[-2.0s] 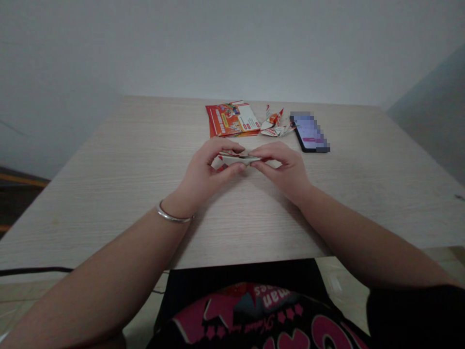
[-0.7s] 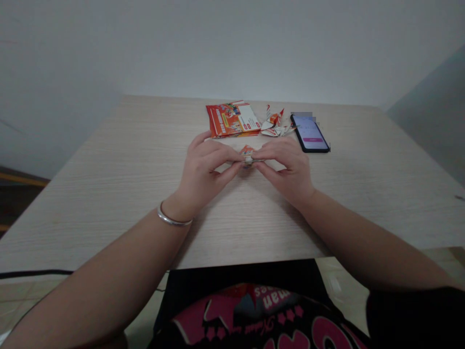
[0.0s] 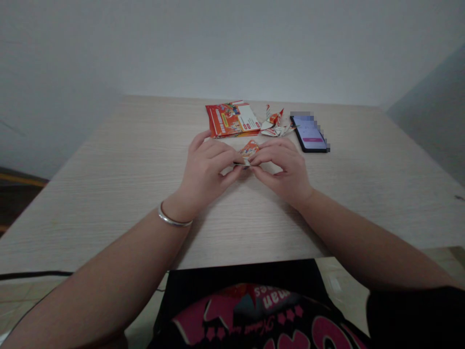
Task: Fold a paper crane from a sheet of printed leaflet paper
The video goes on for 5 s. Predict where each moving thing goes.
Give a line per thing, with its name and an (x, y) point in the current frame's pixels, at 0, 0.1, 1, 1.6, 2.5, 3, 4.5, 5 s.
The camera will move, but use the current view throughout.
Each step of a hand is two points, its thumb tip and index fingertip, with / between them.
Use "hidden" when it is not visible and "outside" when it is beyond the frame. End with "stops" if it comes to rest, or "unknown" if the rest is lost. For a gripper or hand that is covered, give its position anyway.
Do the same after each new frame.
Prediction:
partly folded leaflet paper crane: (248, 155) (249, 153) (248, 153) (247, 153) (247, 151) (247, 151) (249, 138) (248, 146)
left hand: (243, 164)/(242, 166) (243, 165)/(242, 168) (242, 166)/(240, 169) (244, 165)/(242, 169) (241, 164)/(242, 166) (240, 162)/(238, 164) (224, 153)/(219, 145) (226, 155)/(226, 137)
right hand: (253, 165)/(250, 169) (251, 167)/(249, 170) (251, 166)/(250, 167) (253, 165)/(251, 168) (254, 163)/(251, 166) (258, 160)/(256, 162) (260, 153)/(264, 136) (265, 165)/(259, 163)

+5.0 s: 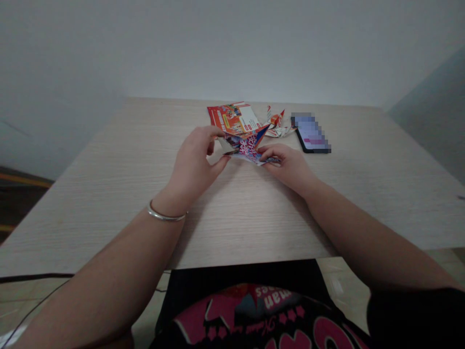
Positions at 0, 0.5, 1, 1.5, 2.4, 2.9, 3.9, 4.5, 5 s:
partly folded leaflet paper crane: (248, 146) (247, 155) (247, 156) (246, 155) (247, 173) (249, 167) (246, 168) (244, 165) (242, 159)
left hand: (225, 155)/(226, 138) (238, 179)/(243, 173) (239, 180)/(241, 174) (239, 177)/(235, 169) (232, 160)/(244, 148) (232, 169)/(244, 165) (254, 187)/(248, 136) (250, 187)/(243, 140) (246, 178)/(246, 141)
right hand: (264, 165)/(259, 163) (262, 170)/(257, 167) (254, 169)/(255, 169) (255, 159)/(261, 154) (260, 171)/(258, 165) (253, 167)/(259, 142) (252, 167)/(255, 157) (256, 166)/(254, 166) (251, 166)/(261, 147)

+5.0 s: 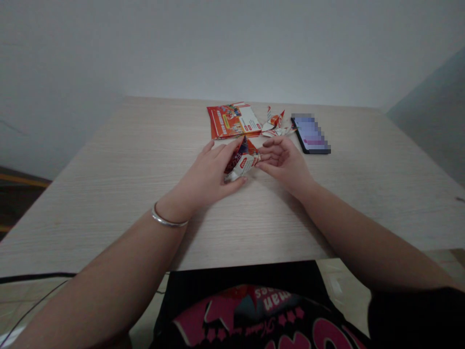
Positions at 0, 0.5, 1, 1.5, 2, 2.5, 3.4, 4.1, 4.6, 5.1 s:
partly folded leaflet paper crane: (242, 160) (243, 161) (241, 162) (240, 159) (239, 165) (237, 172) (238, 173) (240, 163) (244, 163) (246, 162)
left hand: (246, 180)/(246, 142) (241, 171)/(245, 160) (242, 170)/(241, 150) (240, 167)/(240, 153) (231, 156)/(243, 147) (244, 169)/(243, 171) (241, 164)/(241, 163) (241, 166)/(241, 156) (239, 162)/(237, 159) (240, 164)/(239, 161)
right hand: (251, 167)/(262, 148) (252, 167)/(252, 156) (248, 168)/(246, 162) (251, 166)/(249, 167) (253, 170)/(252, 170) (249, 178)/(247, 180) (248, 173)/(246, 173) (247, 169)/(247, 159) (252, 163)/(248, 164) (252, 163)/(250, 164)

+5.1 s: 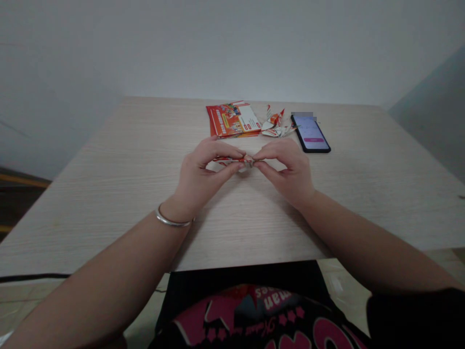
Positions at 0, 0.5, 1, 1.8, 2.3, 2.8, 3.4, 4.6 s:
partly folded leaflet paper crane: (247, 161) (248, 158) (248, 155) (249, 155) (249, 154) (248, 154) (249, 145) (250, 149)
left hand: (242, 163)/(241, 159) (243, 161)/(241, 160) (243, 162)/(240, 166) (245, 165)/(244, 168) (246, 164)/(246, 166) (244, 160)/(241, 165) (234, 151)/(238, 150) (235, 155)/(236, 161)
right hand: (254, 162)/(252, 163) (253, 161)/(250, 164) (252, 163)/(251, 167) (254, 164)/(251, 168) (255, 164)/(251, 166) (259, 160)/(256, 160) (258, 144)/(256, 161) (253, 161)/(257, 160)

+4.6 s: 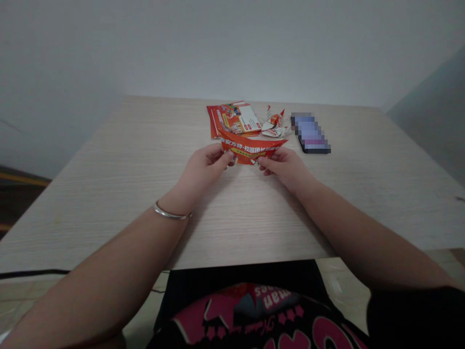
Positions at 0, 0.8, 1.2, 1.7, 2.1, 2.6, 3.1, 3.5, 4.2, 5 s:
partly folded leaflet paper crane: (249, 148) (249, 151) (248, 161) (247, 163) (245, 165) (245, 166) (246, 167) (245, 167) (244, 157) (250, 164)
left hand: (234, 154)/(235, 160) (238, 160)/(240, 155) (239, 158)/(241, 159) (243, 162)/(240, 159) (244, 164)/(245, 165) (242, 162)/(244, 162) (242, 165)/(243, 166) (240, 161)/(238, 161) (245, 163)/(245, 164) (248, 166)/(248, 165)
right hand: (252, 160)/(256, 160) (256, 156)/(259, 152) (250, 163)/(254, 159) (250, 163)/(251, 160) (248, 164)/(245, 163) (249, 163)/(249, 160) (250, 165)/(249, 170) (250, 164)/(252, 165) (250, 164)/(251, 162) (252, 163)/(252, 166)

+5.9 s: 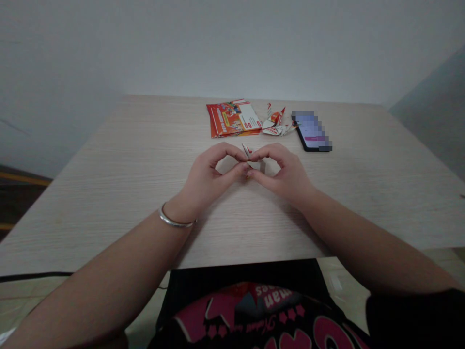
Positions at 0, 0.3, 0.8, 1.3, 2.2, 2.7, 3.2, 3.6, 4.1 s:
partly folded leaflet paper crane: (251, 163) (251, 162) (248, 162) (251, 158) (250, 151) (252, 155) (251, 151) (247, 149) (249, 154)
left hand: (246, 165)/(245, 164) (248, 166)/(248, 164) (237, 150)/(241, 149) (229, 145)/(235, 141) (235, 155)/(232, 139) (251, 166)/(250, 154) (241, 157)/(244, 158) (240, 159)/(243, 155) (250, 165)/(254, 162)
right hand: (246, 173)/(248, 164) (248, 170)/(249, 165) (251, 166)/(251, 161) (270, 146)/(269, 142) (262, 155)/(265, 135) (247, 168)/(250, 156) (258, 160)/(256, 146) (250, 162)/(249, 160) (253, 161)/(254, 161)

